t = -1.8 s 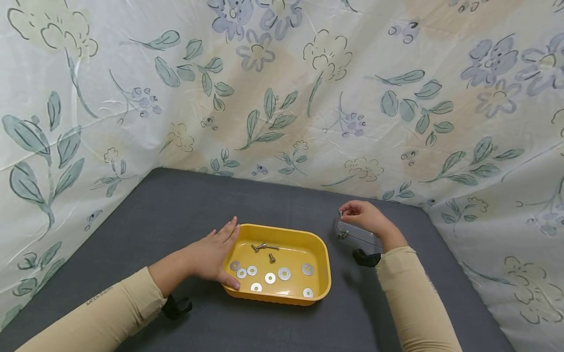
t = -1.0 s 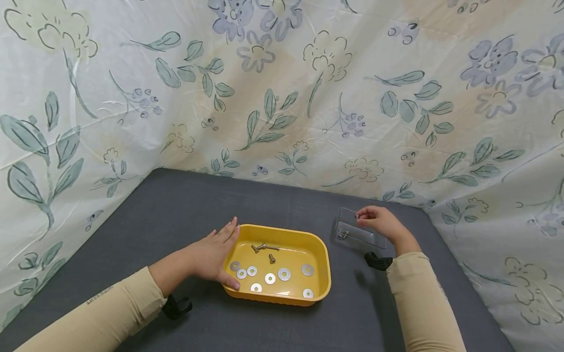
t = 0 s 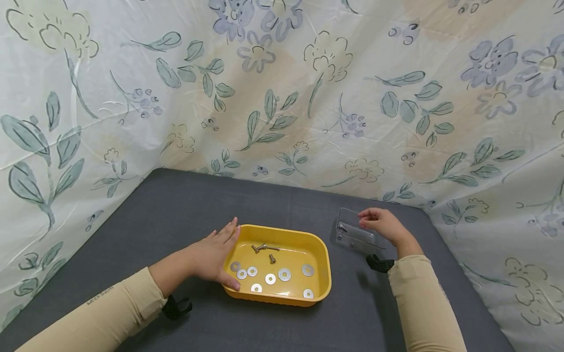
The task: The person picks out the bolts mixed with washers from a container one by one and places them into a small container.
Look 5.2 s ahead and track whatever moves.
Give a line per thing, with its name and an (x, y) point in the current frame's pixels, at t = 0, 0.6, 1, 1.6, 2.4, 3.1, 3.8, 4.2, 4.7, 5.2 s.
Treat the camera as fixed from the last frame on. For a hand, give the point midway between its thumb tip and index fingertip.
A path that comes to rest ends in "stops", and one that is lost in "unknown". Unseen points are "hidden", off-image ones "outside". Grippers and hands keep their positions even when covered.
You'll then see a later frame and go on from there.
right hand: (361, 220) (353, 214) (339, 212) (314, 217) (294, 234) (288, 249) (282, 257) (279, 258) (280, 262) (273, 262)

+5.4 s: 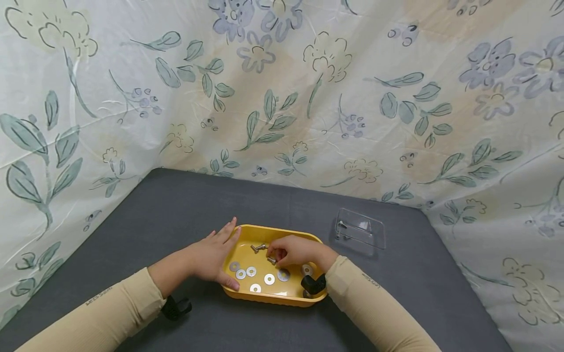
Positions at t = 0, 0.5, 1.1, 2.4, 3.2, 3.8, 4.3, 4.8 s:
short silver hex bolt: (271, 260) (274, 262) (275, 260) (289, 236) (312, 222) (326, 217) (339, 215) (344, 217)
right hand: (272, 264) (274, 266) (276, 264) (290, 238) (313, 225) (328, 220) (340, 217) (347, 218)

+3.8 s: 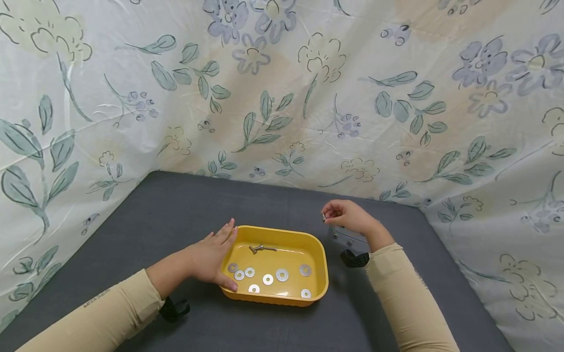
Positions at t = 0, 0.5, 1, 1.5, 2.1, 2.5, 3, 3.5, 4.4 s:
short silver hex bolt: (323, 217) (336, 214) (341, 216) (347, 217) (349, 220) (350, 243) stops
right hand: (325, 220) (337, 217) (344, 218) (350, 219) (352, 220) (352, 219) (346, 213) (331, 211) (299, 220)

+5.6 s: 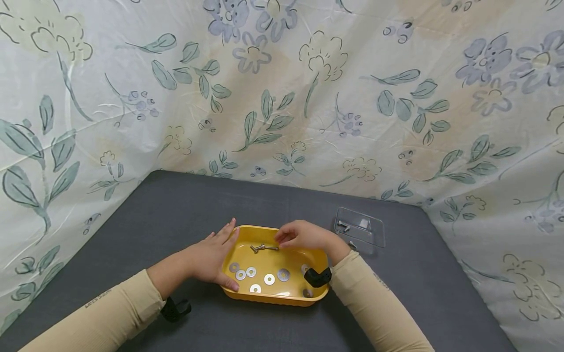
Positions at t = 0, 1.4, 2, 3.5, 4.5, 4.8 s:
long thin bolt: (270, 248) (269, 255) (270, 257) (275, 246) (292, 223) (306, 219)
right hand: (279, 246) (271, 259) (269, 261) (276, 248) (294, 227) (306, 221)

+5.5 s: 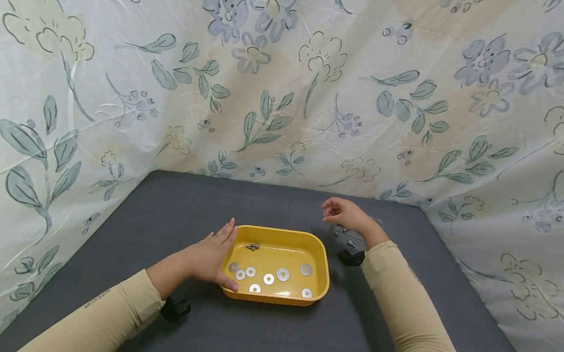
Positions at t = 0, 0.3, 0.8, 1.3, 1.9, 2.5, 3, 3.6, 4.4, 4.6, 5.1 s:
long thin bolt: (323, 213) (331, 213) (337, 217) (342, 219) (344, 221) (345, 227) stops
right hand: (325, 216) (332, 215) (339, 216) (345, 220) (347, 221) (347, 218) (337, 213) (314, 211) (279, 224) (275, 227) (268, 235)

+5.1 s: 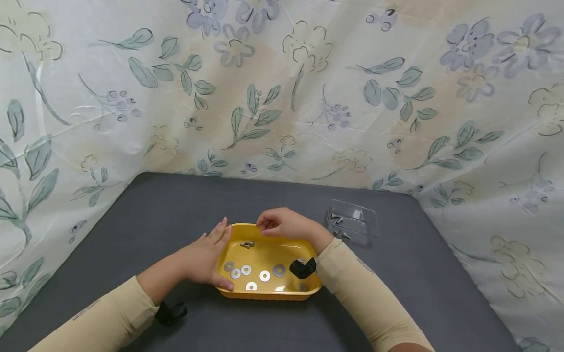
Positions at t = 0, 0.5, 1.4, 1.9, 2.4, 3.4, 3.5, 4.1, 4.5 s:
small silver bolt: (249, 243) (249, 243) (250, 248) (247, 252) (249, 254) (250, 256) (250, 256) (251, 254) (257, 248)
right hand: (261, 232) (256, 240) (254, 253) (251, 255) (250, 258) (251, 258) (252, 258) (253, 256) (258, 250)

